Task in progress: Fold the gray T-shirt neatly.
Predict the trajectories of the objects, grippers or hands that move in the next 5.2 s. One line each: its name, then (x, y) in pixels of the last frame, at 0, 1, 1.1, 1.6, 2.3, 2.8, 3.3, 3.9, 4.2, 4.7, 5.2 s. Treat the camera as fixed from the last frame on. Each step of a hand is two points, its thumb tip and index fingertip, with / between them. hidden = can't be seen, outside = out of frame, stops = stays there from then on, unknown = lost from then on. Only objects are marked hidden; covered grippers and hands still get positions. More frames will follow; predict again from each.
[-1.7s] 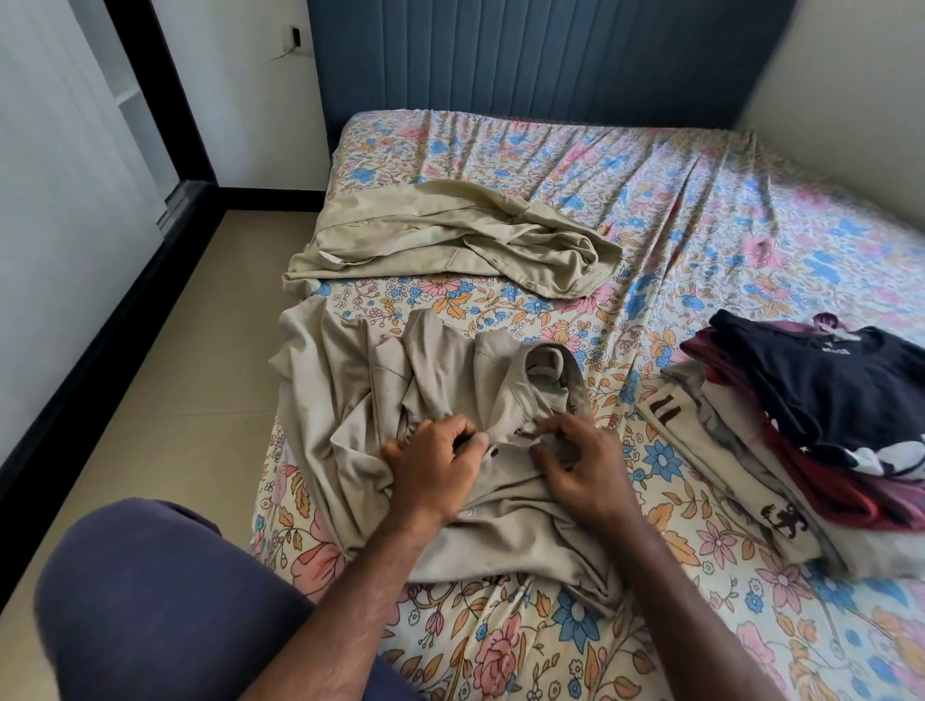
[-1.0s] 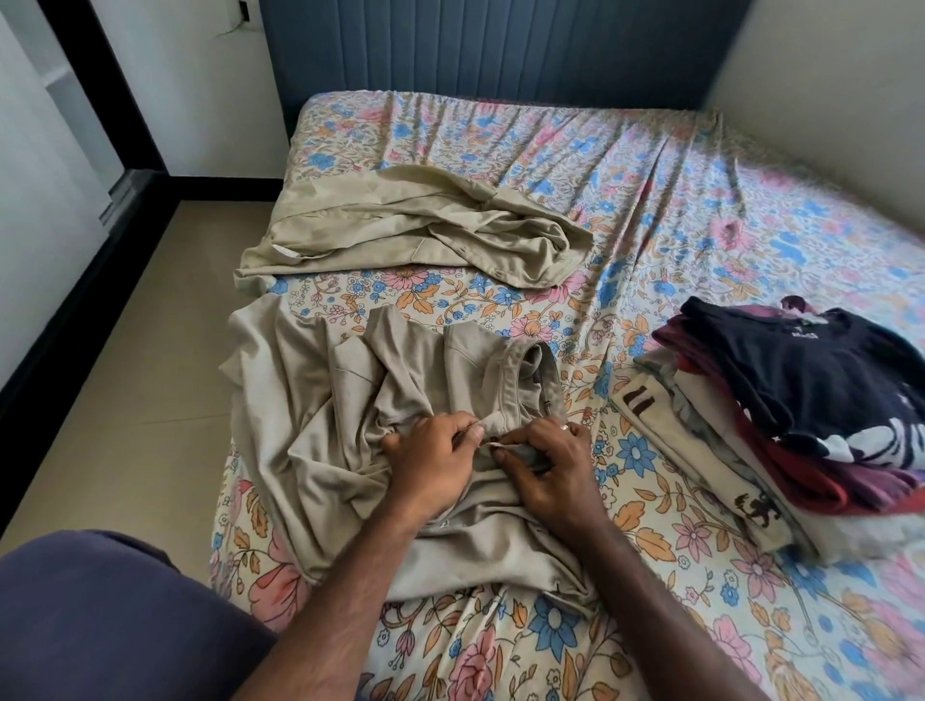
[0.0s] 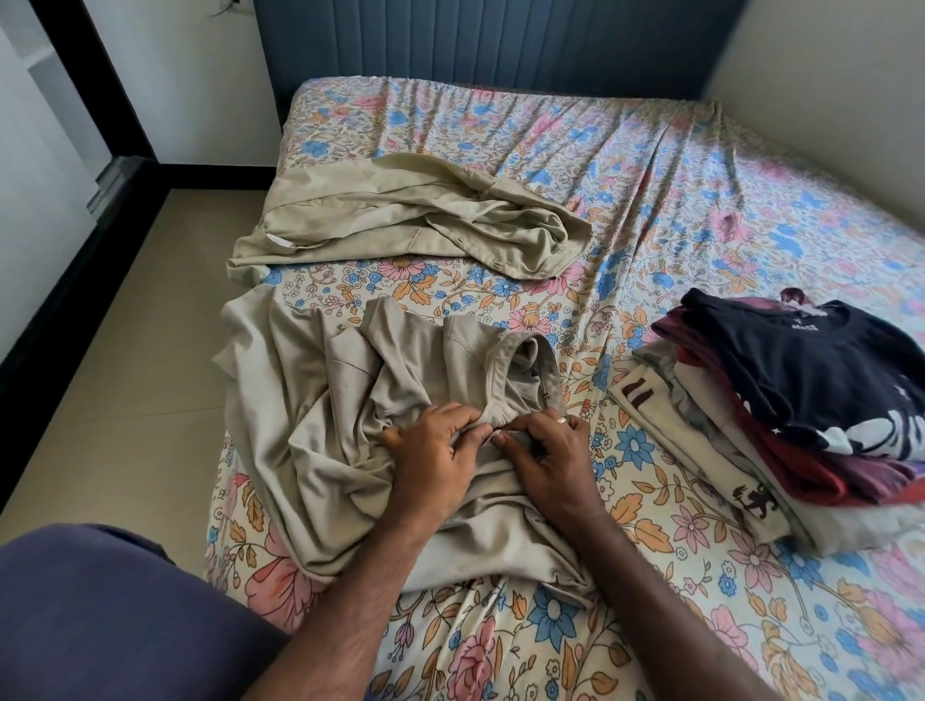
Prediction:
gray T-shirt: (379, 438) (380, 441) (382, 440) (372, 437) (394, 440) (348, 292) outside outside outside outside outside
left hand: (488, 420)/(485, 416) (487, 427)/(489, 422) (486, 429)/(489, 430) (489, 424)/(465, 405) (559, 450)/(547, 410) (351, 177)/(281, 185) unknown
right hand: (495, 432)/(501, 432) (501, 435)/(513, 439) (501, 436)/(515, 444) (510, 427)/(521, 413) (552, 431)/(533, 410) (512, 263)/(505, 239) outside outside unknown

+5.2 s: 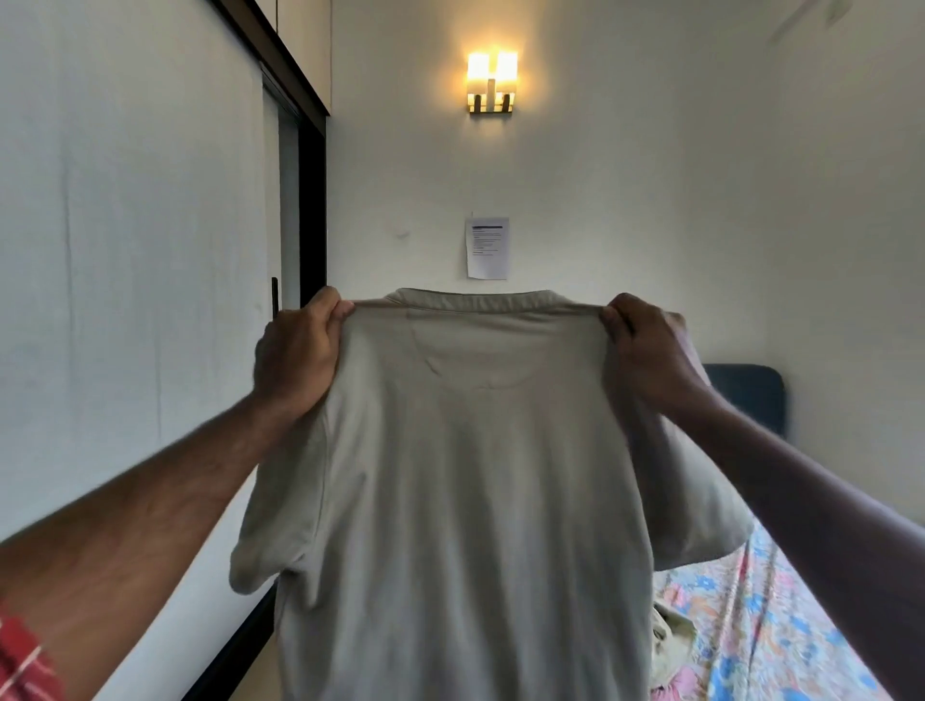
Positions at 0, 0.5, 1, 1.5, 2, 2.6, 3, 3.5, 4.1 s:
gray T-shirt: (477, 520) (527, 494) (587, 471) outside outside outside outside outside outside
left hand: (349, 295)/(333, 317) (383, 247)/(334, 283) (413, 223)/(394, 265) (426, 637)/(429, 641) (454, 614)/(444, 619) (405, 634)/(401, 647) (396, 685)/(388, 691) (378, 668)/(351, 679) outside
right hand: (610, 303)/(617, 332) (701, 235)/(740, 287) (717, 194)/(771, 229) (611, 614)/(630, 630) (600, 602)/(611, 617) (662, 649)/(672, 672) (691, 690)/outside (728, 664)/(755, 662) outside

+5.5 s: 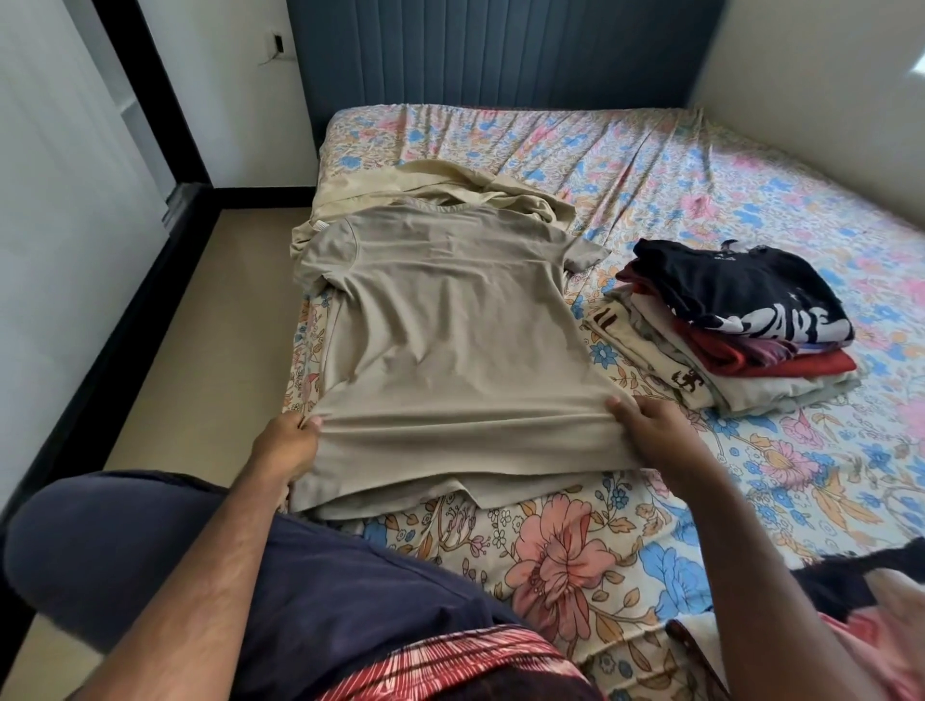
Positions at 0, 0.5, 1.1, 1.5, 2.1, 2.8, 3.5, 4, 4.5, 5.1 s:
gray T-shirt: (455, 347) (454, 358) (432, 358) (440, 300) (440, 292) (472, 271) (478, 345) (491, 338) (484, 348) (466, 329)
left hand: (315, 416)/(308, 436) (323, 461)/(299, 455) (321, 361)/(315, 374) (311, 334)/(312, 328) (332, 334)/(309, 349) (396, 343)/(387, 319) (426, 421)/(417, 379) (550, 368)/(525, 370) (599, 362)/(573, 349) (538, 342)/(545, 340)
right hand: (607, 399)/(609, 423) (591, 447)/(639, 427) (418, 317)/(413, 314) (316, 279)/(307, 264) (306, 310)/(307, 262) (408, 205)/(401, 221) (479, 253)/(475, 244) (570, 247)/(569, 251) (571, 265)/(594, 274) (547, 190)/(542, 199)

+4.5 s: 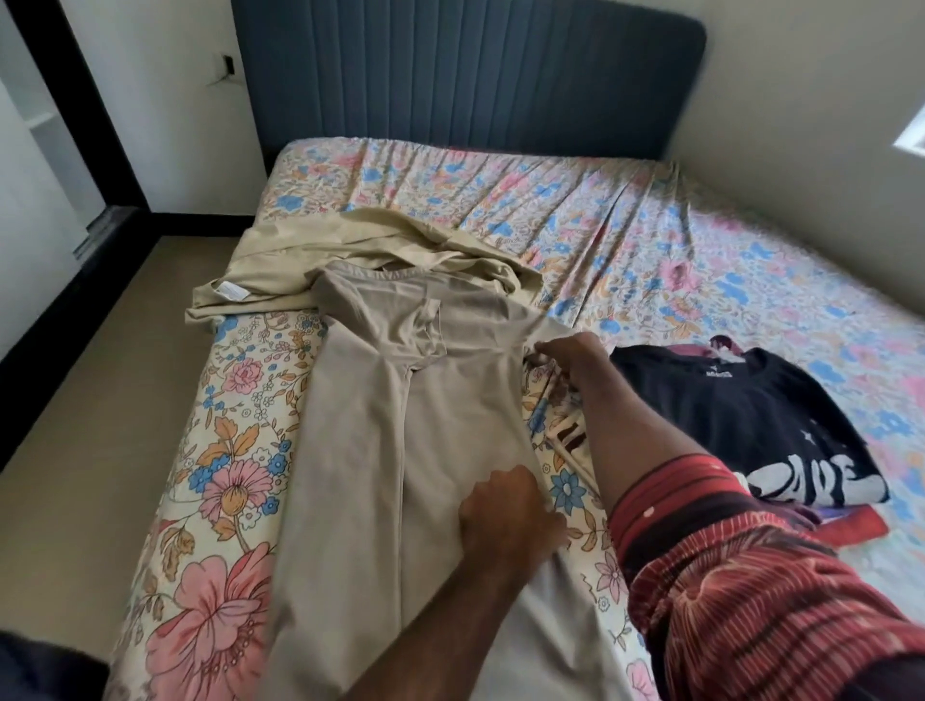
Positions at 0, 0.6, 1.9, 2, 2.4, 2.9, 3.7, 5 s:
gray T-shirt: (419, 463) (390, 450) (348, 526) (356, 511) (359, 510) (365, 421) (360, 436) (357, 429)
left hand: (561, 512)/(529, 484) (478, 492)/(488, 492) outside outside/(272, 655) (275, 699)/(339, 660) (299, 467)/(297, 504) (277, 515)/(267, 566) (306, 560)/(292, 469)
right hand: (534, 350)/(562, 361) (505, 266)/(501, 274) (463, 600)/(436, 588) (483, 604)/(428, 574) (458, 663)/(394, 644) (435, 471)/(440, 493) (446, 476)/(461, 482) (421, 526)/(433, 456)

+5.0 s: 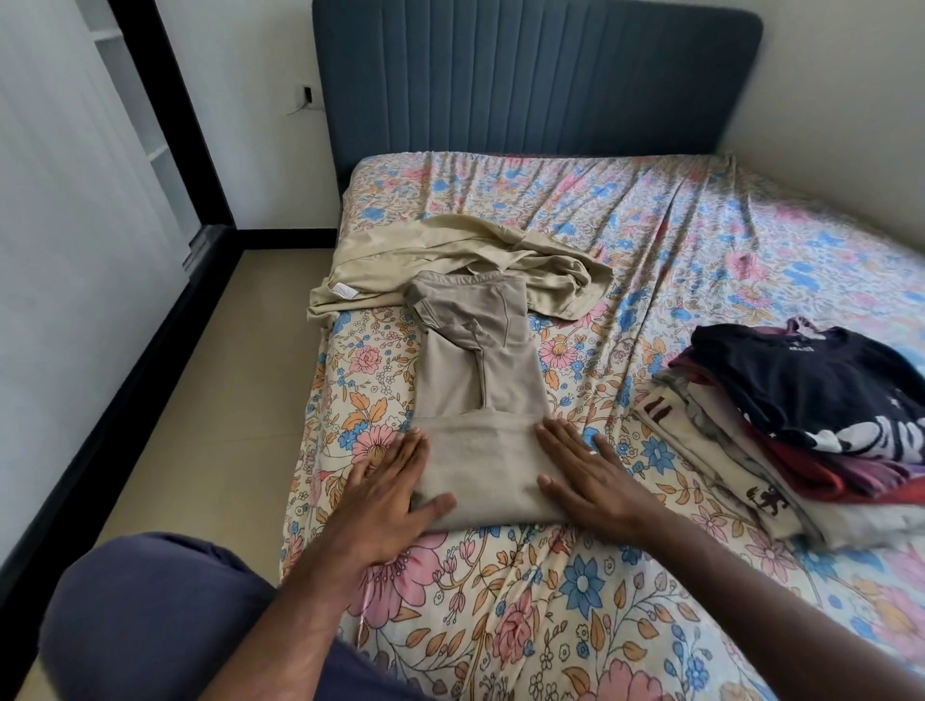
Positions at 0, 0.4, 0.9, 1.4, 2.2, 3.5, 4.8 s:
gray T-shirt: (480, 397) (484, 401) (490, 401) (483, 411) (475, 385) (458, 420) (737, 310)
left hand: (454, 498)/(425, 431) (435, 547)/(445, 469) (424, 501)/(432, 504) (410, 362)/(421, 381) (439, 323)/(411, 341) (342, 410)/(356, 435) (652, 290)/(641, 246)
right hand: (540, 476)/(540, 422) (555, 517)/(530, 461) (567, 478)/(553, 493) (555, 368)/(545, 384) (519, 306)/(528, 349) (477, 440)/(474, 441) (836, 305)/(841, 284)

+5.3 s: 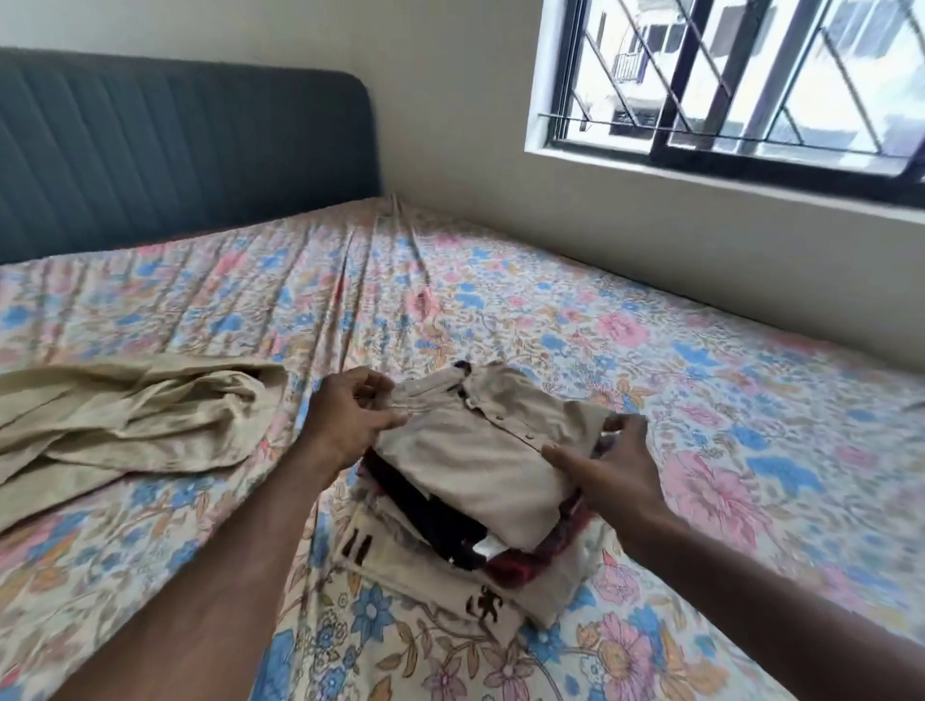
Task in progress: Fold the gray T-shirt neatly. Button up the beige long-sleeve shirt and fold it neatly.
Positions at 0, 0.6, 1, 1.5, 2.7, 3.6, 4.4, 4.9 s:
gray T-shirt: (488, 448) (443, 445) stops
beige long-sleeve shirt: (123, 419) (123, 419) (18, 450) outside outside outside outside outside
left hand: (406, 421)/(390, 393) (133, 461)/(119, 479) outside (153, 614)/(170, 567) outside unknown
right hand: (546, 445)/(594, 420) (230, 427)/(237, 417) (215, 460)/(212, 445) outside outside outside unknown

